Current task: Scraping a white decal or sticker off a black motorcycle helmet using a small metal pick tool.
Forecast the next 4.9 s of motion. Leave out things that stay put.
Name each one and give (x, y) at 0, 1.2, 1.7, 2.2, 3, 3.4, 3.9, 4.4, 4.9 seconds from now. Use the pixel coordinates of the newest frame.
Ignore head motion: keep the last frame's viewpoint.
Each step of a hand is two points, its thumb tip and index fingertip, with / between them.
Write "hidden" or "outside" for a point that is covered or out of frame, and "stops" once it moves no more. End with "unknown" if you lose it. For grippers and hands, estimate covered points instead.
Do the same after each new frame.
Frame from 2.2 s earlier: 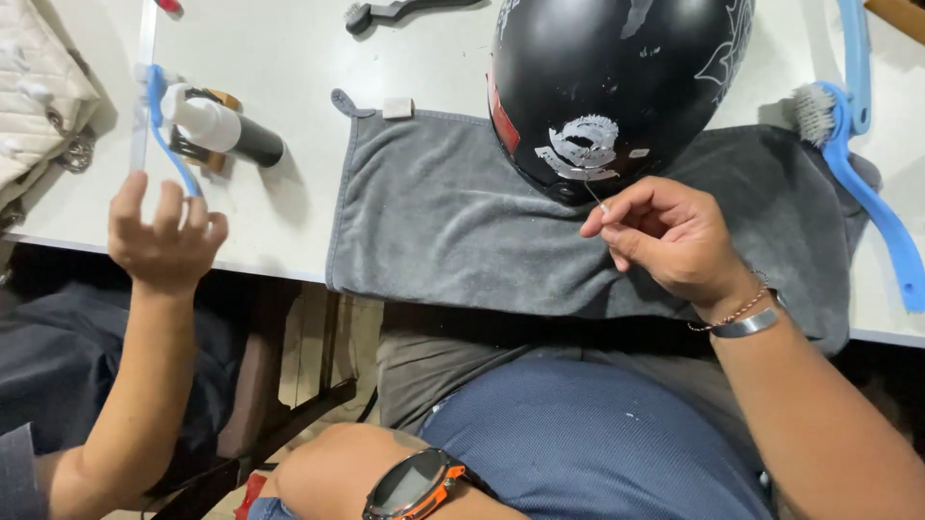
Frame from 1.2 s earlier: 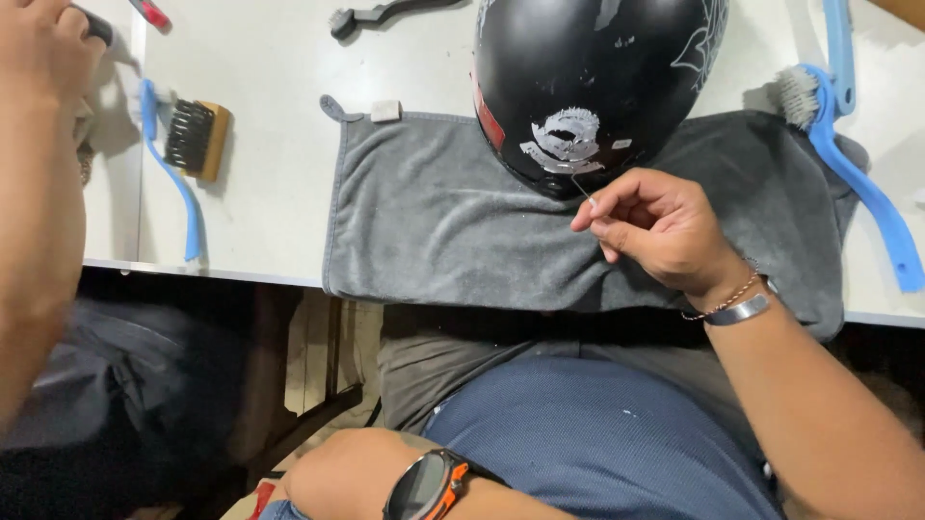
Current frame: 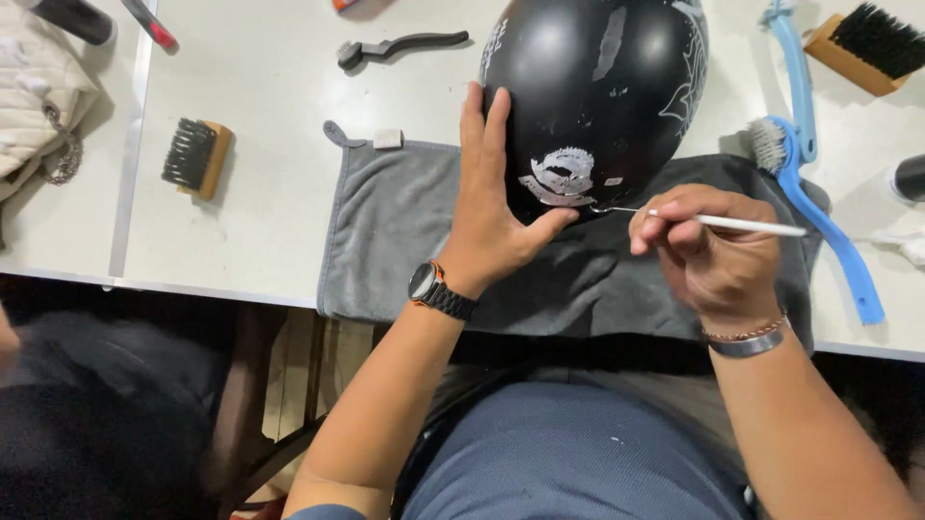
white-handled metal pick tool: (723, 222) (733, 154) (738, 134) (729, 143) (727, 150) (726, 143) (724, 147) (736, 133) (742, 128)
right hand: (683, 237)/(665, 219) (637, 145)/(668, 153) (642, 131)/(671, 144) (637, 129)/(667, 147) (631, 133)/(669, 146) (628, 129)/(670, 143) (632, 131)/(664, 150) (631, 123)/(668, 143) (631, 117)/(672, 137)

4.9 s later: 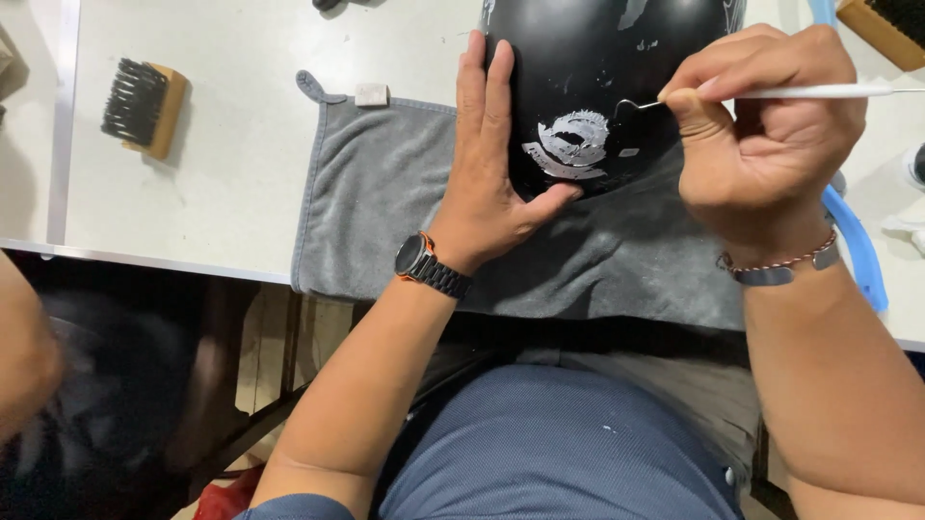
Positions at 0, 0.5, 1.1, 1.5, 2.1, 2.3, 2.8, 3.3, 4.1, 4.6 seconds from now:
white-handled metal pick tool: (788, 92) (769, 99) (784, 88) (779, 87) (780, 83) (778, 79) (771, 91) (766, 82) (763, 87) (777, 77)

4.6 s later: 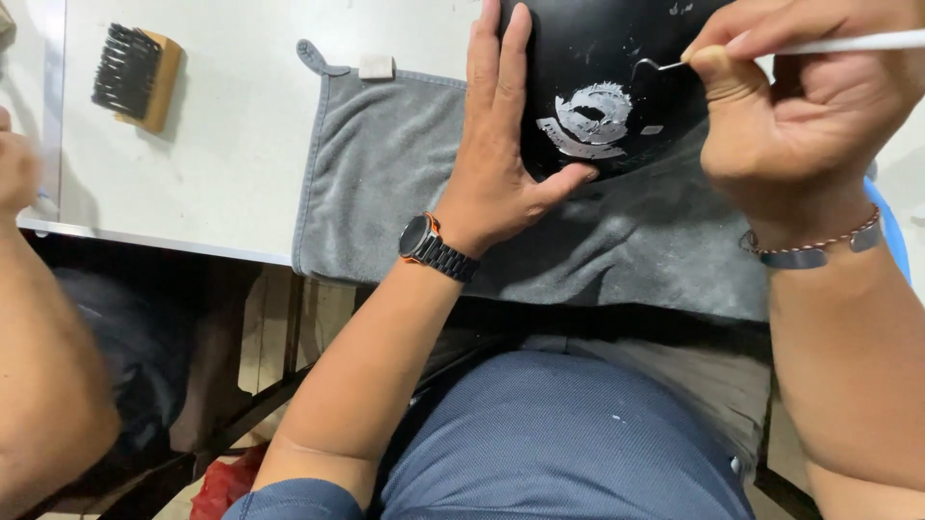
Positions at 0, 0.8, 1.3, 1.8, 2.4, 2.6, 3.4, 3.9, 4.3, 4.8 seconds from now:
white-handled metal pick tool: (824, 45) (801, 58) (797, 70) (778, 83) (803, 50) (819, 51) (762, 97) (821, 167) (650, 264) (593, 281)
left hand: (600, 160)/(521, 17) (598, 161)/(519, 20) (599, 159)/(517, 22) (601, 161)/(517, 23) (600, 159)/(516, 23) (600, 160)/(515, 22) (597, 161)/(518, 21) (604, 169)/(538, 46) (636, 250)/(631, 253) (549, 288)/(555, 296)
right hand: (685, 34)/(735, 61) (679, 34)/(723, 71) (679, 41)/(718, 81) (667, 54)/(709, 93) (668, 40)/(710, 74) (683, 45)/(718, 83) (668, 62)/(703, 104) (748, 163)/(800, 135) (673, 269)/(655, 265) (661, 285)/(664, 279)

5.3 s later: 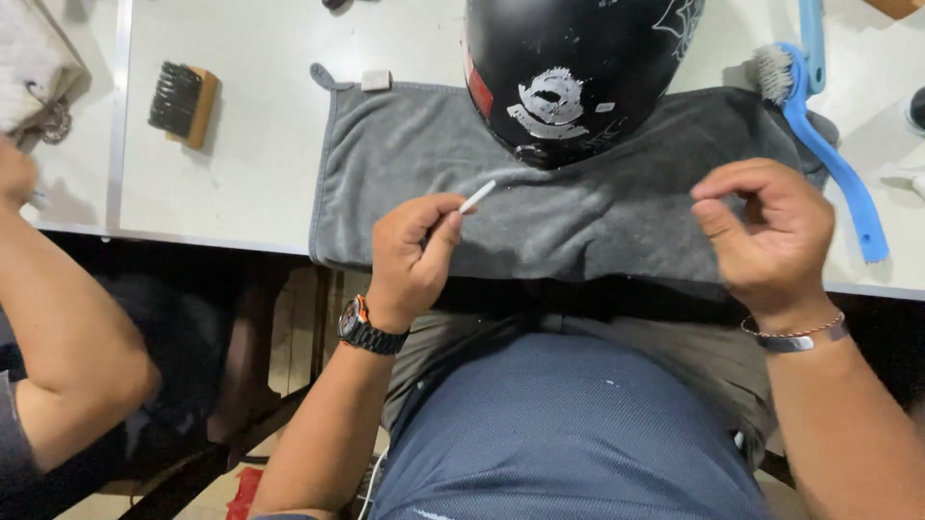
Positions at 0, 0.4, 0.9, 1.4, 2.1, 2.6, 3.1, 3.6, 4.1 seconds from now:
white-handled metal pick tool: (462, 208) (426, 201) (613, 263) (755, 173) (705, 167) (698, 157) (687, 163) (714, 148) (710, 108)
left hand: (452, 218)/(467, 217) (421, 212)/(440, 208) (565, 281)/(583, 256) (615, 127)/outside (576, 137)/(514, 20) (568, 142)/(512, 35) (569, 146)/(508, 49) (561, 142)/(514, 54) (559, 126)/(524, 53)
right hand: (698, 197)/(711, 200) (728, 234)/(736, 267) (642, 220)/(631, 206) (674, 183)/(682, 176) (618, 152)/(646, 152) (612, 136)/(643, 144) (605, 136)/(643, 148) (615, 121)/(663, 134) (608, 79)/(663, 95)

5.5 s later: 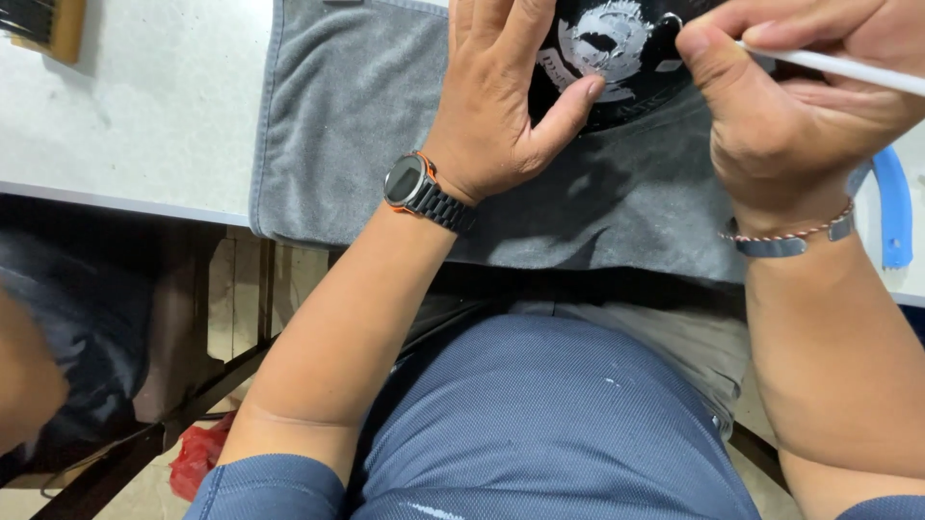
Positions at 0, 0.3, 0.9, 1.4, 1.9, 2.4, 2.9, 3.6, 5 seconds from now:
white-handled metal pick tool: (835, 66) (832, 64) (829, 65) (825, 71) (810, 70) (815, 74) (806, 70) (806, 68) hidden
right hand: (688, 8)/(770, 45) (686, 7)/(763, 45) (681, 4)/(754, 44) (680, 12)/(764, 49) (681, 11)/(752, 54) (684, 6)/(749, 55) outside/(742, 50) outside/(734, 50) unknown

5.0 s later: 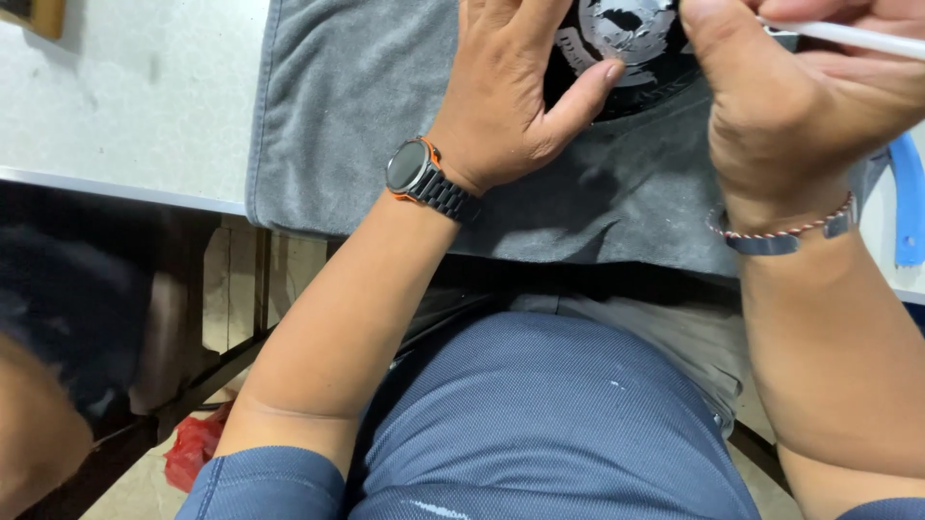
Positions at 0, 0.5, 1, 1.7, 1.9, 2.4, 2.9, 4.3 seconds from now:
white-handled metal pick tool: hidden (858, 33) (868, 27) (886, 16) (892, 31) (894, 8) outside (882, 18)

